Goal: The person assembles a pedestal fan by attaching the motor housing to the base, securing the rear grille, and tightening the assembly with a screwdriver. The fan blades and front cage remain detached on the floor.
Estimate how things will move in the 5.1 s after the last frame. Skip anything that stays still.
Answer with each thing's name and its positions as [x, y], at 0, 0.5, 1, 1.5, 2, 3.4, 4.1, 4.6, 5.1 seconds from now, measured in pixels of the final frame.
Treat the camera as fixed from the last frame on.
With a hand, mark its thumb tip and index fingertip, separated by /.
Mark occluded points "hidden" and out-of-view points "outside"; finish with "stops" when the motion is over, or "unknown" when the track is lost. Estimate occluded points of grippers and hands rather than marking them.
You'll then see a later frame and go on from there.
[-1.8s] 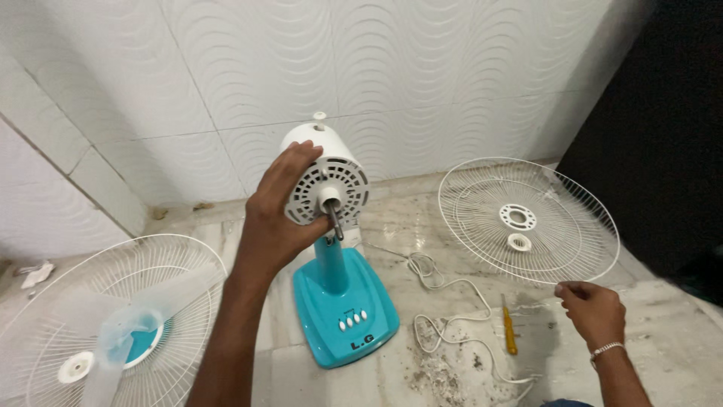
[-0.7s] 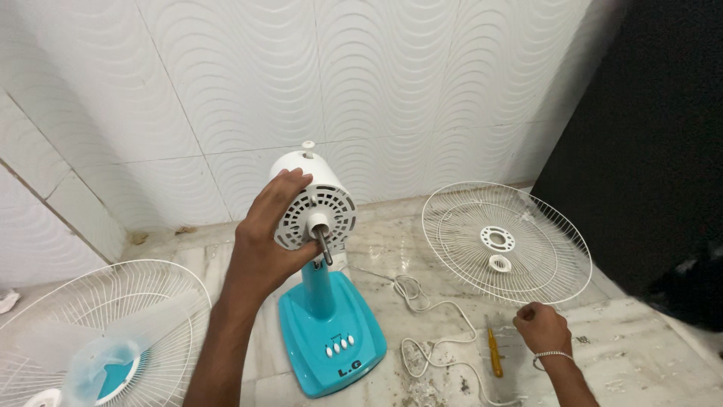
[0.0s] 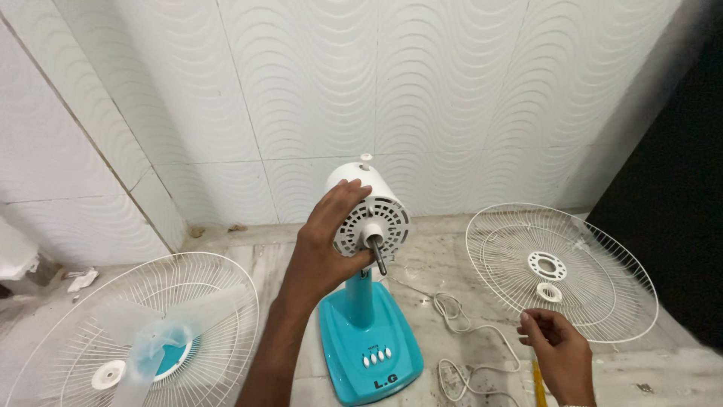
small metal screw: hidden hidden [415, 234] [381, 223] [370, 218] stops
right hand: [525, 318]/[525, 313] [508, 309]/[508, 299] [420, 247]/[423, 228] [391, 229]/[390, 218] [379, 227]/[379, 216] [372, 220]/[382, 217] [377, 220]/[382, 213] [369, 217]/[381, 220] [477, 275]/[482, 270]

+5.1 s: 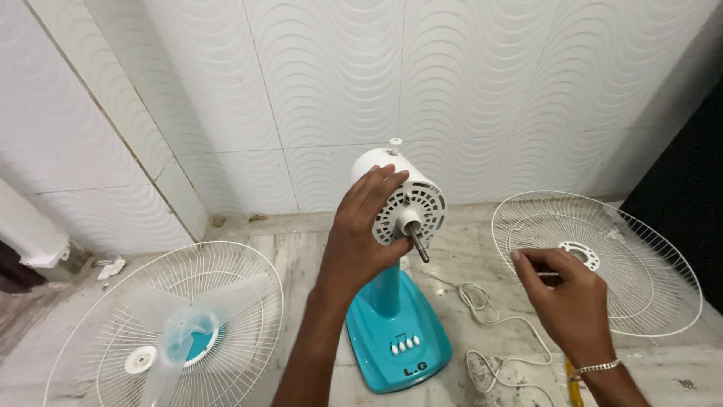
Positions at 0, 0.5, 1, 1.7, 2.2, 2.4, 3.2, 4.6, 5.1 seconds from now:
yellow-handled screwdriver: [573, 384] [573, 384] [579, 370] [568, 307] [509, 223] [487, 241] [425, 238] [399, 250] [393, 236]
right hand: [515, 261]/[519, 256] [575, 334]/[584, 338] [561, 362]/[574, 356] [557, 300]/[559, 290] [503, 231]/[515, 211] [494, 249]/[496, 230] [445, 252]/[452, 228] [437, 258]/[444, 232] [431, 261]/[435, 236]

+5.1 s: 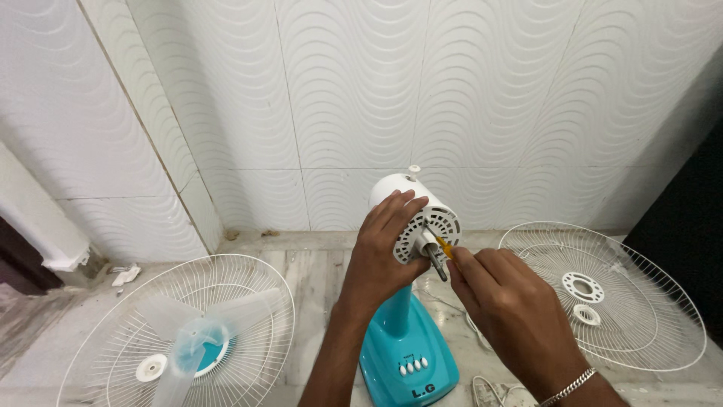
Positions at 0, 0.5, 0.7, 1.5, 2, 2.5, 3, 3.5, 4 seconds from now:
yellow-handled screwdriver: [447, 249] [448, 257] [451, 257] [479, 266] [462, 260] [453, 256] [456, 261] [475, 256] [457, 258]
right hand: [453, 279]/[457, 256] [442, 276]/[457, 260] [440, 270]/[459, 263] [478, 287]/[488, 259] [460, 281]/[464, 251] [448, 271]/[459, 254] [441, 263]/[463, 276] [467, 274]/[481, 246] [455, 273]/[459, 251]

